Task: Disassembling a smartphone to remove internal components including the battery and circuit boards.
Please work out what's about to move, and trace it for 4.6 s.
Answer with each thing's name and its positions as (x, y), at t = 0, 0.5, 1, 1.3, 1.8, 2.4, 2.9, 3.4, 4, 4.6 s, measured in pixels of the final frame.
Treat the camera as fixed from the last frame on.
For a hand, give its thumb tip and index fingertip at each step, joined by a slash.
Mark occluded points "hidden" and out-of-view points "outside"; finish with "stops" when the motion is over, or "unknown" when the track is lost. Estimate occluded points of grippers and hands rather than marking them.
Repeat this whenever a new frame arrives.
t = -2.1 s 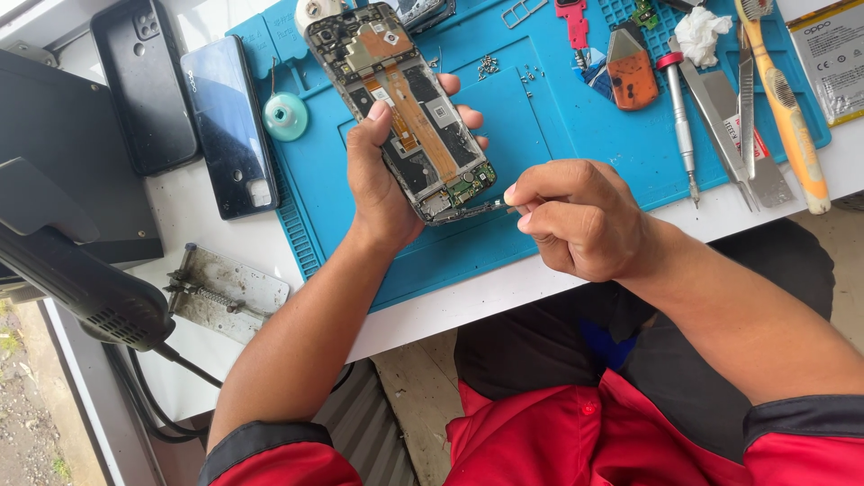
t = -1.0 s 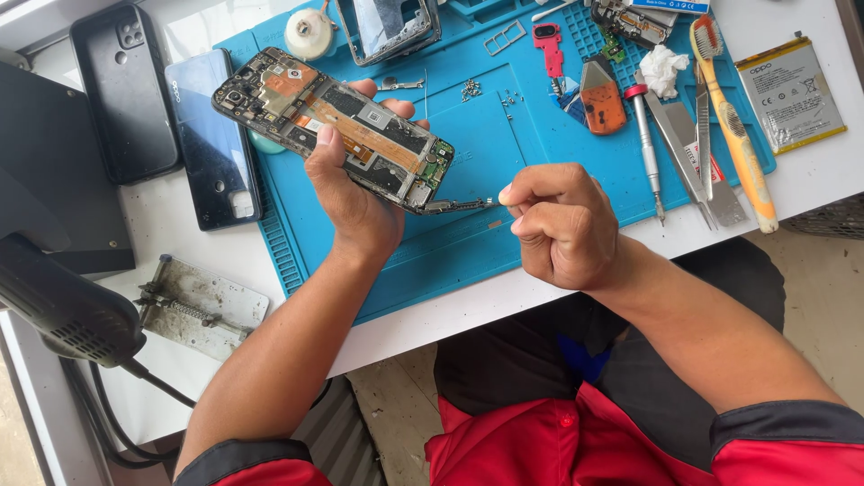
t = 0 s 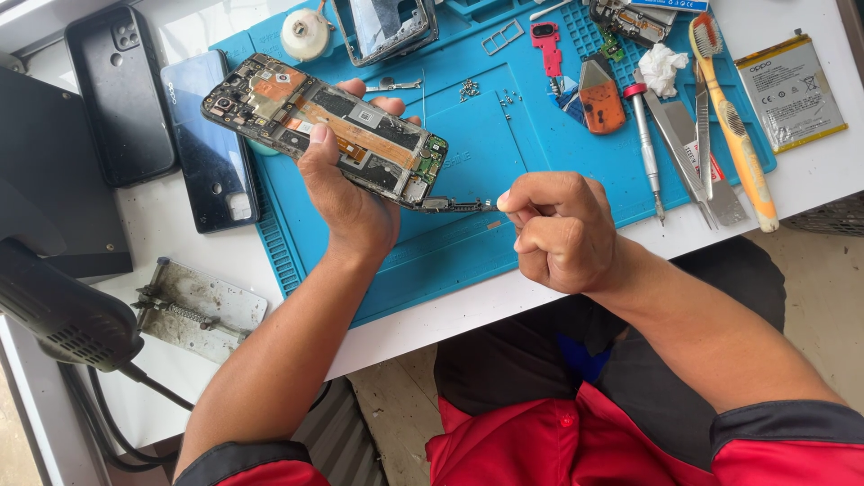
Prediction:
opened smartphone chassis: (325, 131) (321, 130) (326, 129) (330, 130) (341, 133) (358, 138) (361, 139) (364, 141) (344, 130) (349, 131)
black loudspeaker module: (460, 205) (466, 196) (456, 202) (456, 212) (462, 212) (477, 210) (481, 212) (484, 214) (536, 183) (494, 159)
small green circuit board: (425, 166) (426, 167) (428, 175) (431, 177) (439, 178) (456, 183) (458, 184) (461, 186) (436, 181) (440, 191)
left hand: (321, 133)/(360, 88) (323, 139)/(354, 88) (330, 140)/(363, 88) (330, 139)/(368, 89) (341, 139)/(378, 92) (367, 147)/(397, 99) (368, 147)/(398, 98) (372, 150)/(401, 100) (345, 141)/(382, 94) (354, 143)/(392, 95)
right hand: (524, 205)/(528, 236) (513, 202)/(515, 204) (497, 195)/(482, 188) (478, 223)/(462, 203) (489, 220)/(491, 244) (514, 210)/(516, 245) (515, 212)/(519, 248) (520, 214)/(524, 248) (568, 188)/(564, 220) (520, 176)/(501, 173)

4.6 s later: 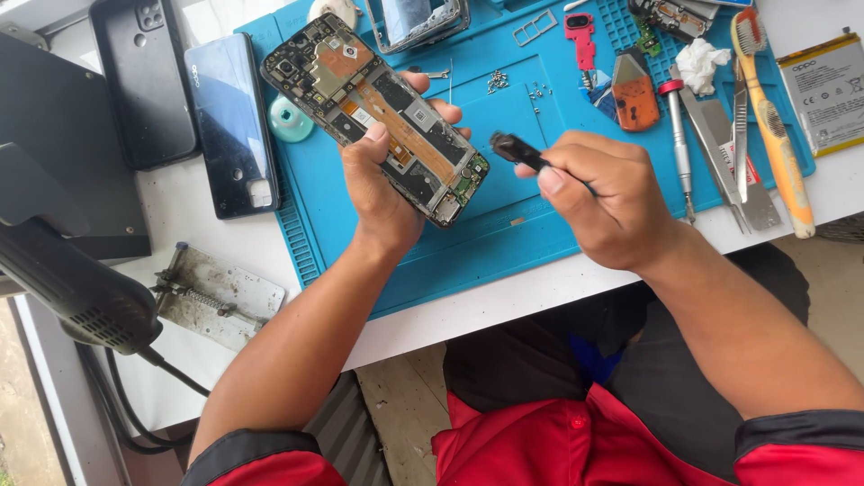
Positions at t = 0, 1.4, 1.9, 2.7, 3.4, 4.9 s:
opened smartphone chassis: (377, 120) (382, 121) (385, 122) (384, 123) (407, 134) (465, 150)
black loudspeaker module: (524, 154) (629, 76) (627, 71) (612, 86) (595, 95) (595, 95)
small green circuit board: (466, 185) (470, 190) (469, 191) (468, 193) (482, 211) (478, 245)
left hand: (382, 132)/(421, 84) (390, 130)/(421, 91) (391, 129)/(421, 92) (395, 129)/(422, 91) (405, 135)/(449, 90) (416, 115)/(498, 120)
right hand: (550, 172)/(528, 169) (632, 98)/(647, 91) (648, 89)/(662, 96) (626, 103)/(642, 92) (570, 161)/(576, 159) (488, 220)/(483, 227)

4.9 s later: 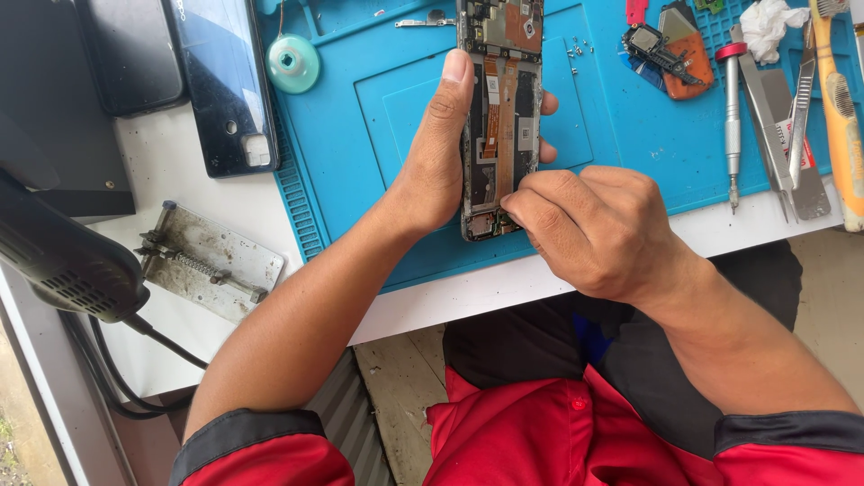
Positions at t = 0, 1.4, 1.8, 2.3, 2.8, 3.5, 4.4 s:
opened smartphone chassis: (501, 111) (503, 109) (507, 111) (505, 109) (504, 110) (478, 91) (494, 107)
small green circuit board: (506, 221) (503, 217) (504, 217) (506, 216) (502, 218) (506, 195) (507, 210)
left hand: (450, 62)/(539, 77) (455, 62)/(538, 77) (458, 63)/(540, 82) (458, 62)/(540, 77) (458, 63)/(538, 72) (411, 45)/(509, 44) (451, 65)/(525, 65)
right hand: (521, 193)/(513, 202) (517, 195)/(517, 187) (515, 190)/(515, 187) (523, 186)/(513, 191) (523, 199)/(501, 191) (538, 200)/(517, 181) (520, 202)/(522, 206)

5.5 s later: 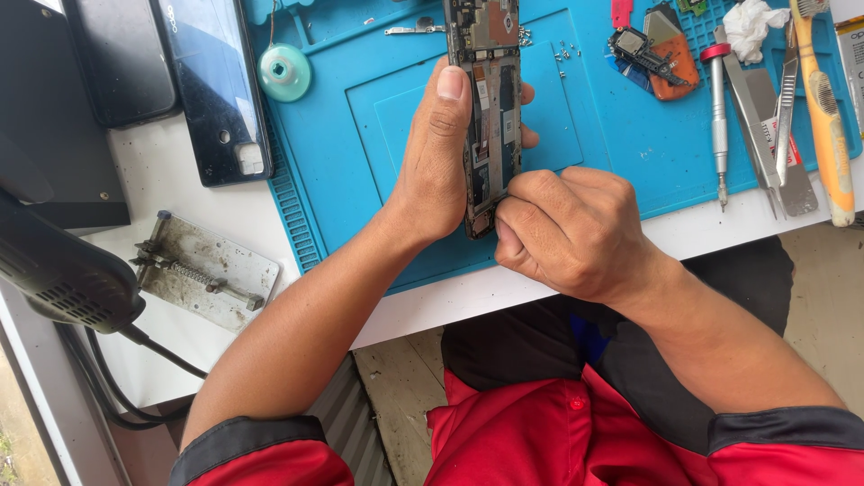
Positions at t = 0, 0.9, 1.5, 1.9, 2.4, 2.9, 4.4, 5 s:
opened smartphone chassis: (487, 112) (488, 111) (487, 111) (475, 105) (489, 110) (490, 108) (470, 107) (472, 107)
left hand: (451, 79)/(505, 81) (451, 78)/(504, 79) (449, 79)/(503, 80) (422, 64)/(507, 68) (452, 71)/(506, 85) (455, 69)/(504, 83) (417, 55)/(508, 69) (419, 56)/(510, 69)
right hand: (511, 208)/(509, 216) (502, 212)/(507, 216) (511, 206)/(507, 209) (510, 205)/(514, 195) (502, 203)/(507, 210) (506, 208)/(505, 215) (511, 216)/(505, 208) (521, 212)/(532, 209)

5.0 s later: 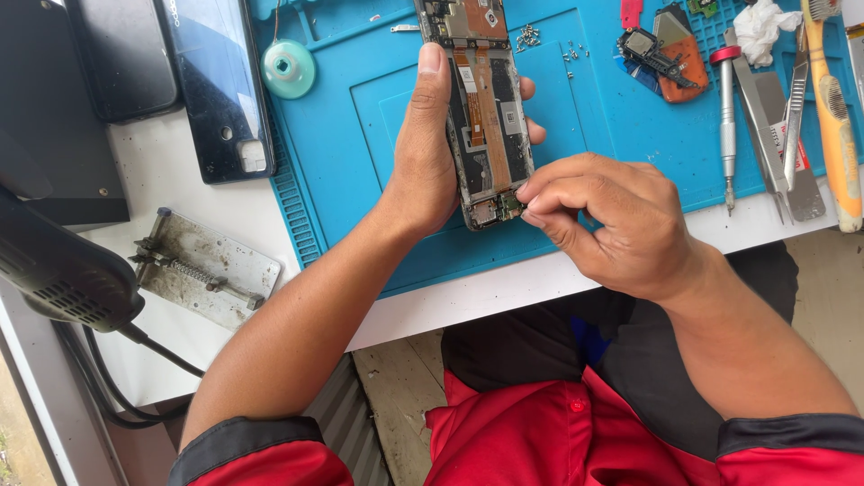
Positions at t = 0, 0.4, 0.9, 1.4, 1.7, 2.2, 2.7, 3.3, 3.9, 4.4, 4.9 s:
opened smartphone chassis: (478, 105) (479, 102) (479, 102) (482, 105) (480, 104) (483, 105) (483, 105) (490, 108) (485, 107) (488, 104) (356, 11)
small green circuit board: (509, 204) (510, 203) (513, 200) (510, 204) (513, 202) (514, 204) (512, 203) (516, 208) (544, 213) (628, 160) (615, 163)
left hand: (425, 53)/(516, 68) (424, 53)/(514, 66) (423, 53)/(514, 64) (428, 57)/(516, 70) (424, 54)/(515, 68) (426, 53)/(517, 72) (427, 55)/(518, 70) (437, 60)/(518, 71) (430, 59)/(518, 68) (478, 74)/(507, 52) outside/(296, 21)
right hand: (525, 213)/(537, 210) (541, 212)/(544, 203) (550, 202)/(555, 194) (552, 191)/(558, 185) (553, 191)/(563, 184) (546, 195)/(560, 191) (520, 227)/(511, 210) (523, 223)/(511, 208) (565, 228)/(553, 216) (666, 151)/(659, 143) (649, 157)/(637, 148)

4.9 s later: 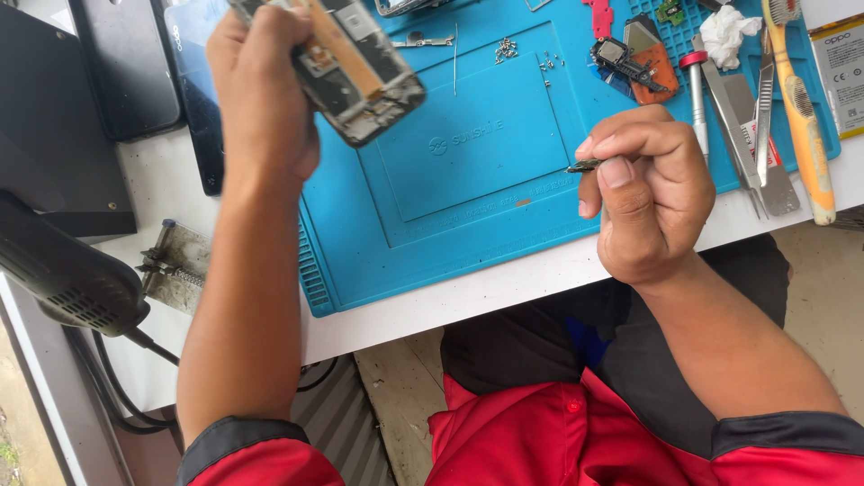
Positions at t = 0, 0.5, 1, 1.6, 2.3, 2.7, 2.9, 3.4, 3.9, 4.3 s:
opened smartphone chassis: (331, 38) (301, 51) (295, 48) stops
small green circuit board: (586, 166) (579, 163) (579, 164) (579, 159) (570, 155) (559, 162) (552, 163) (543, 160) stops
left hand: (301, 19)/(286, 45) (244, 53)/outside (349, 58)/outside (351, 42)/outside (458, 101)/(404, 140) (543, 212)/(501, 162) (540, 192)/(505, 162) (531, 179)/(499, 162) (530, 182)/(504, 163) (531, 181)/(506, 159)
right hand: (616, 160)/(606, 151) (611, 160)/(596, 152) (605, 162)/(591, 154) (613, 150)/(601, 138) (607, 139)/(599, 131) (595, 156)/(594, 142) (592, 162)/(590, 149) (585, 160)/(577, 149) stops

